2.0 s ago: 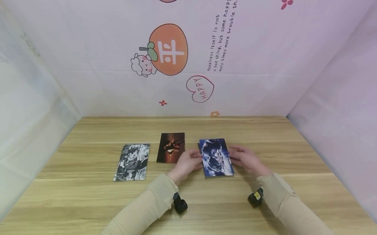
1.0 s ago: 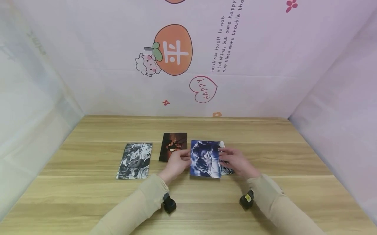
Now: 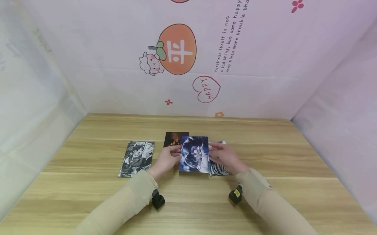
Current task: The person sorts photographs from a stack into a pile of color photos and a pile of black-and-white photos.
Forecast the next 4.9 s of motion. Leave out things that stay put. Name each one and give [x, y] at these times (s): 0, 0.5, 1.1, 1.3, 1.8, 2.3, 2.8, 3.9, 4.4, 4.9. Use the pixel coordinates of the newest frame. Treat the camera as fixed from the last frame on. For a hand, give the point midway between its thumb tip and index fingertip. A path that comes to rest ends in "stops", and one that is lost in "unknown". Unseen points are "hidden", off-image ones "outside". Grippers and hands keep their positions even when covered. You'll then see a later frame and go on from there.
blue and white anime-style photo: [194, 154] [187, 149] [178, 146] stops
left hand: [185, 152] [177, 148] [169, 144] [168, 144] [168, 145] [168, 145] [167, 143] [183, 147] [190, 150] [198, 151]
right hand: [213, 149] [205, 144] [196, 141] [194, 141] [193, 141] [193, 142] [193, 141] [207, 143] [218, 145] [230, 145]

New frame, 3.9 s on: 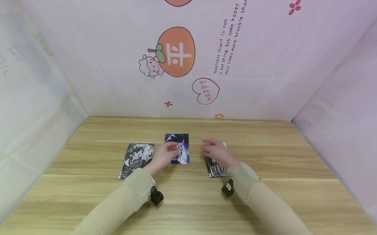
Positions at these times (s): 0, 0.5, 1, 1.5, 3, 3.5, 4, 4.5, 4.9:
black-and-white photo of a kissing couple: [216, 164] [216, 164] [216, 164] [216, 164] [216, 164] [223, 158] [222, 155] [219, 157] [210, 157]
left hand: [182, 148] [189, 151] [198, 153] [205, 155] [210, 159] [210, 159] [209, 158] [207, 158] [199, 158]
right hand: [206, 144] [217, 146] [229, 146] [236, 147] [234, 153] [235, 152] [236, 151] [233, 153] [226, 155]

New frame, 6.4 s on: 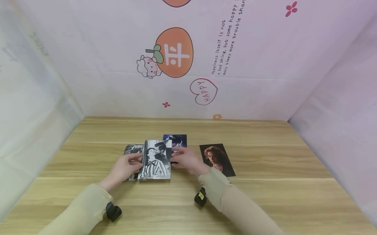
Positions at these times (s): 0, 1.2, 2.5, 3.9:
black-and-white photo of a kissing couple: [157, 159] [138, 162] stops
left hand: [146, 161] [127, 163] [126, 161] [172, 158]
right hand: [175, 154] [157, 158] [155, 158] [200, 156]

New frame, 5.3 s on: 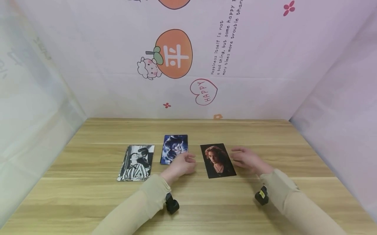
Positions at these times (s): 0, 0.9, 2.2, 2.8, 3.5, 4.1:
dark color portrait photo of a red-haired woman: [218, 161] [217, 159] [219, 161] [214, 159] [205, 156] [191, 154]
left hand: [200, 161] [206, 159] [207, 161] [204, 161] [195, 157] [181, 156]
right hand: [236, 153] [234, 154] [233, 157] [229, 157] [221, 155] [207, 153]

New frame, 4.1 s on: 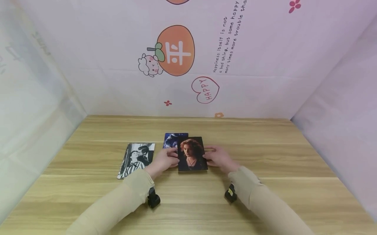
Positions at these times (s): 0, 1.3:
dark color portrait photo of a red-haired woman: [192, 153] [175, 147]
left hand: [181, 154] [167, 147]
right hand: [208, 152] [191, 147]

